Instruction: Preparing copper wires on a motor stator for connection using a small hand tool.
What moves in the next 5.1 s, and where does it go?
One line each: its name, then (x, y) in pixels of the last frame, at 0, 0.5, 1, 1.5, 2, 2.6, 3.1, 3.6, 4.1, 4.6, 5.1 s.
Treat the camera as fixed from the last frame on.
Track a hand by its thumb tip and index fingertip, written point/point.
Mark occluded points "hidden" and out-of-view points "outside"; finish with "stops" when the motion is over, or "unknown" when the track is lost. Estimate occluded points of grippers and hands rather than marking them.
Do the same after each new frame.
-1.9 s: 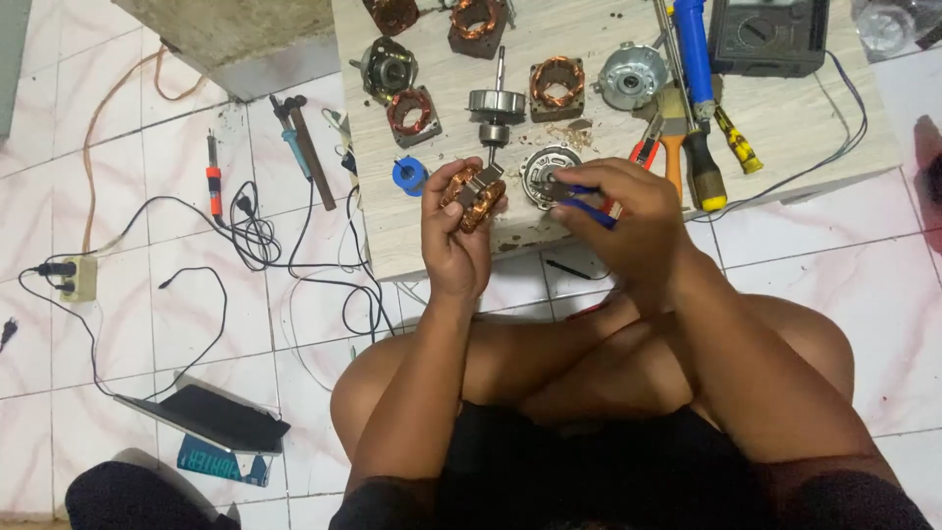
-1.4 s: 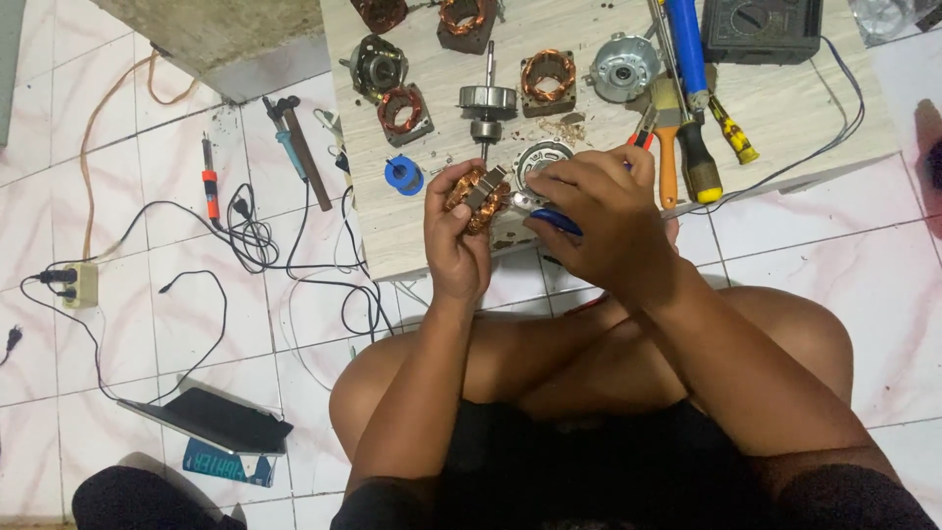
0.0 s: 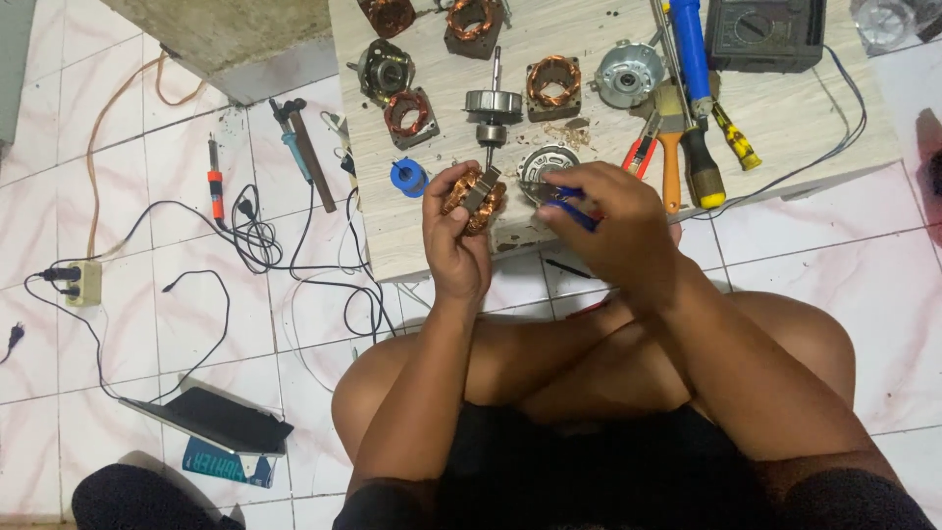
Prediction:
copper-wound motor stator: (477, 197) (484, 199) (480, 201) (488, 197) (485, 196) (461, 211) (456, 219) (484, 197) (502, 201) (522, 211) (510, 205)
blue-handled cutting pliers: (567, 203) (553, 215) (560, 200) (550, 209) (543, 225) (596, 210) (563, 210) (549, 204) (549, 202) (541, 221) (557, 211)
left hand: (464, 210)/(459, 164) (478, 216)/(471, 168) (469, 213)/(464, 165) (466, 204)/(473, 153) (440, 185)/(484, 170) (445, 205)/(430, 187) (419, 217)/(452, 184) (459, 186)/(489, 187) (467, 194)/(499, 187) (492, 190)/(519, 191) (465, 187)/(515, 203)
right hand: (532, 209)/(543, 177) (525, 221)/(530, 183) (533, 207)/(535, 187) (521, 216)/(530, 176) (518, 231)/(523, 194) (563, 219)/(585, 186) (538, 225)/(542, 184) (535, 215)/(537, 173) (538, 208)/(535, 173) (525, 224)/(520, 187) (543, 226)/(538, 191)

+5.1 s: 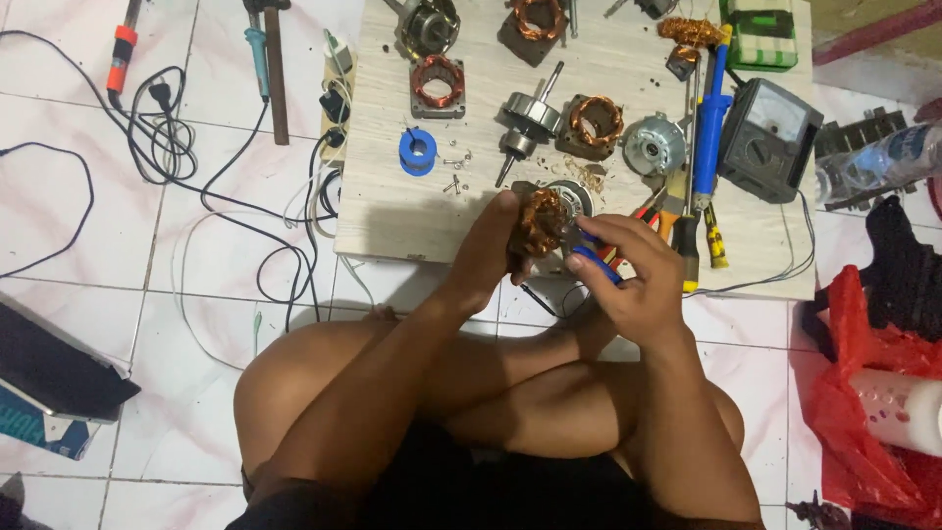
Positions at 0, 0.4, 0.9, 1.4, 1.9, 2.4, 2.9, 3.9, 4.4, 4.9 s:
copper-wound motor stator: (537, 224) (527, 212) (523, 207) (517, 201) (517, 203) (507, 205) (530, 216) (518, 207) (522, 207) (523, 218)
blue-handled cutting pliers: (590, 250) (597, 249) (581, 255) (581, 251) (579, 246) (580, 244) (585, 229) (579, 251) (581, 252) (588, 258)
left hand: (505, 187)/(535, 222) (517, 196)/(526, 191) (541, 242)/(515, 177) (555, 241)/(510, 165) (565, 245)/(523, 152) (556, 243)/(509, 159) (555, 253)/(527, 183) (549, 239)/(513, 166) (549, 246)/(519, 166) (543, 261)/(528, 172)

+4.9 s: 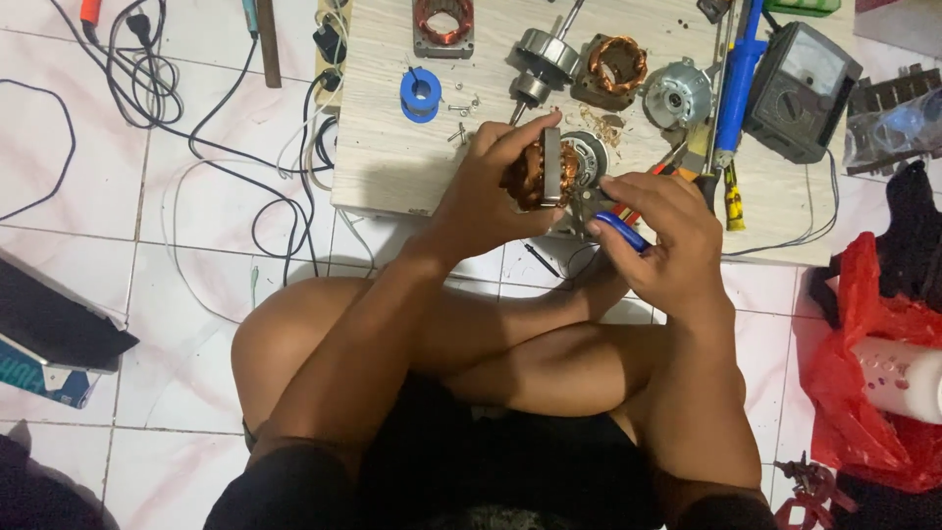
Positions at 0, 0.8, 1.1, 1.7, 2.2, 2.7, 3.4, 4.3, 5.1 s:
blue-handled cutting pliers: (615, 218) (614, 224) (634, 188) (626, 212) (619, 211) (614, 215) (602, 201) (614, 212) (631, 209)
left hand: (563, 219)/(554, 116) (555, 230)/(556, 133) (558, 230)/(556, 137) (558, 216)/(564, 144) (562, 215)/(565, 146) (561, 223)/(568, 150) (564, 216)/(561, 107) stops
right hand: (591, 219)/(602, 186) (592, 228)/(597, 199) (631, 201)/(630, 176) (598, 210)/(622, 168) (599, 207)/(614, 171) (591, 214)/(603, 182) (611, 209)/(601, 190) (588, 208)/(608, 170) (606, 214)/(629, 174)

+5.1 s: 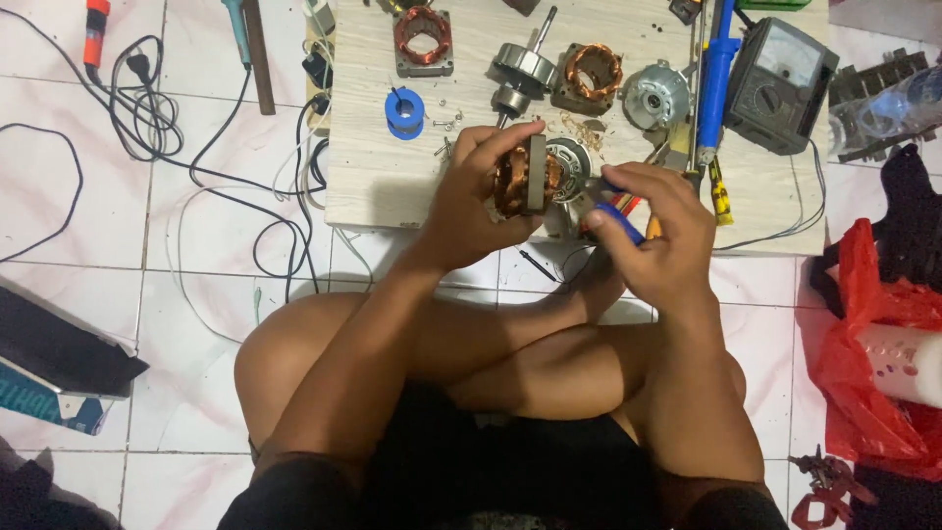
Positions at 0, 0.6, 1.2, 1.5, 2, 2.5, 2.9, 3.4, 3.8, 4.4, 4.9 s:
blue-handled cutting pliers: (612, 211) (598, 218) (597, 210) (583, 221) (598, 203) (611, 208) (598, 215) (626, 201) (605, 216) stops
left hand: (547, 220)/(538, 121) (537, 219)/(536, 117) (541, 217)/(537, 117) (552, 215)/(533, 112) (550, 216)/(530, 107) (552, 215)/(532, 120) (553, 222)/(537, 121) (542, 221)/(542, 122) (526, 217)/(548, 132) (527, 215)/(552, 143) (523, 218)/(555, 148)
right hand: (589, 216)/(608, 177) (572, 214)/(589, 183) (587, 224)/(586, 192) (601, 213)/(576, 212) (590, 219)/(598, 189) (583, 215)/(606, 175) (570, 214)/(591, 177) (602, 210)/(622, 177) (580, 220)/(598, 180) stops

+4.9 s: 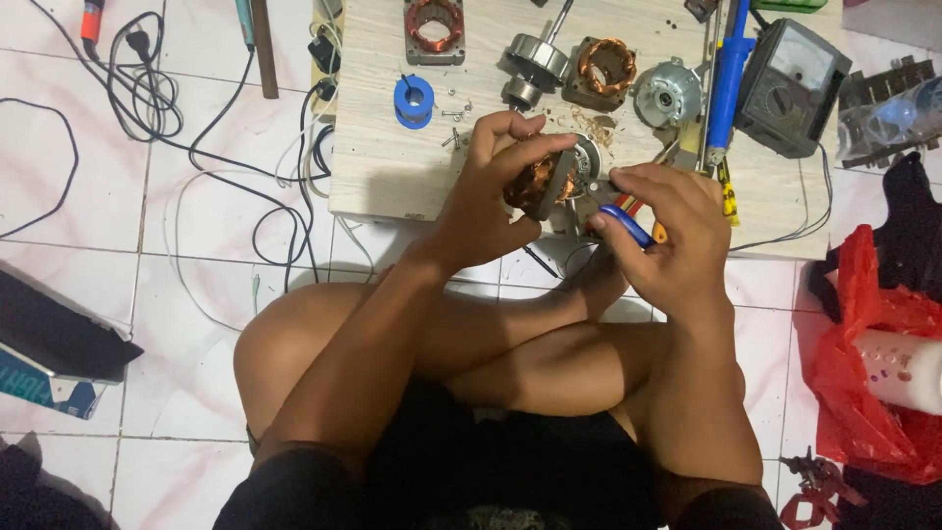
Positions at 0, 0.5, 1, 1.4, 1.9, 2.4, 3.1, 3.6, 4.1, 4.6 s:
copper-wound motor stator: (546, 183) (541, 184) (547, 180) (526, 157) (535, 151) (530, 159) (527, 158) (536, 157) (553, 166) (562, 168)
blue-handled cutting pliers: (618, 215) (611, 220) (637, 187) (623, 202) (617, 206) (603, 210) (604, 210) (602, 209) (603, 208) (618, 204)
left hand: (531, 211)/(569, 139) (533, 214)/(583, 169) (535, 213)/(563, 131) (555, 205)/(541, 106) (514, 146)/(529, 119) (501, 141)/(517, 146) (496, 136)/(532, 139) (516, 147)/(513, 140) (530, 146)/(551, 140) (531, 152)/(559, 148)
right hand: (592, 216)/(612, 179) (594, 221)/(600, 197) (637, 199)/(639, 174) (594, 207)/(612, 177) (591, 203)/(616, 167) (577, 207)/(600, 173) (581, 207)/(601, 175) (579, 208)/(602, 172) (581, 205)/(605, 171) (590, 196)/(618, 161)

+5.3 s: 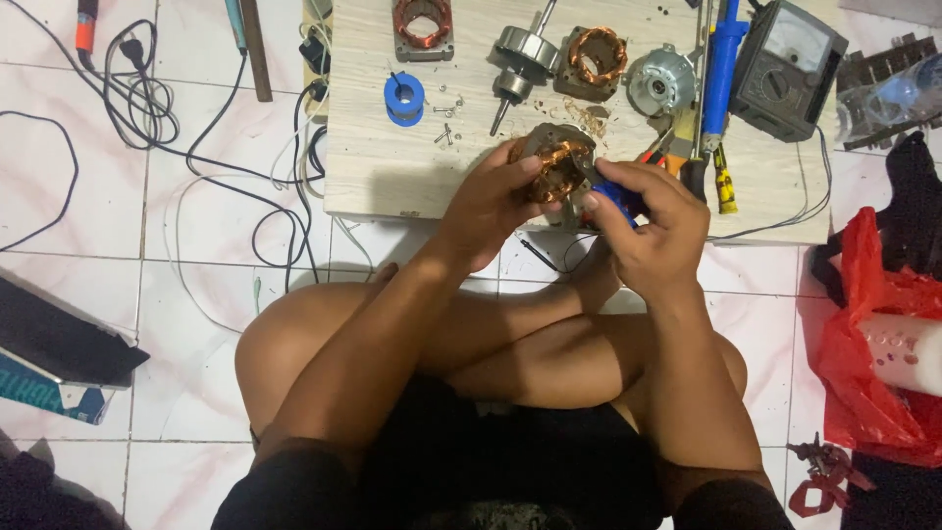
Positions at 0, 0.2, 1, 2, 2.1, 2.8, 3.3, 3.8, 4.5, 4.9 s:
copper-wound motor stator: (556, 163) (554, 165) (552, 161) (532, 154) (531, 155) (520, 174) (535, 181) (514, 166) (515, 174) (513, 180)
blue-handled cutting pliers: (611, 196) (628, 182) (603, 200) (605, 204) (603, 205) (582, 220) (574, 247) (578, 226) (581, 220) (576, 216)
left hand: (535, 159)/(549, 144) (533, 157)/(548, 139) (540, 157)/(546, 114) (556, 189)/(534, 106) (552, 185)/(531, 108) (497, 128)/(529, 121) (534, 146)/(551, 163) (492, 117)/(534, 128) (493, 125)/(533, 141) (491, 125)/(529, 148)
right hand: (583, 200)/(598, 173) (603, 195)/(621, 166) (580, 197)/(602, 160) (577, 200)/(595, 168) (577, 202)/(595, 168) (563, 219)/(570, 189) (551, 265)/(556, 220) (550, 225)/(559, 196) (559, 221)/(564, 195) (559, 233)/(559, 207)

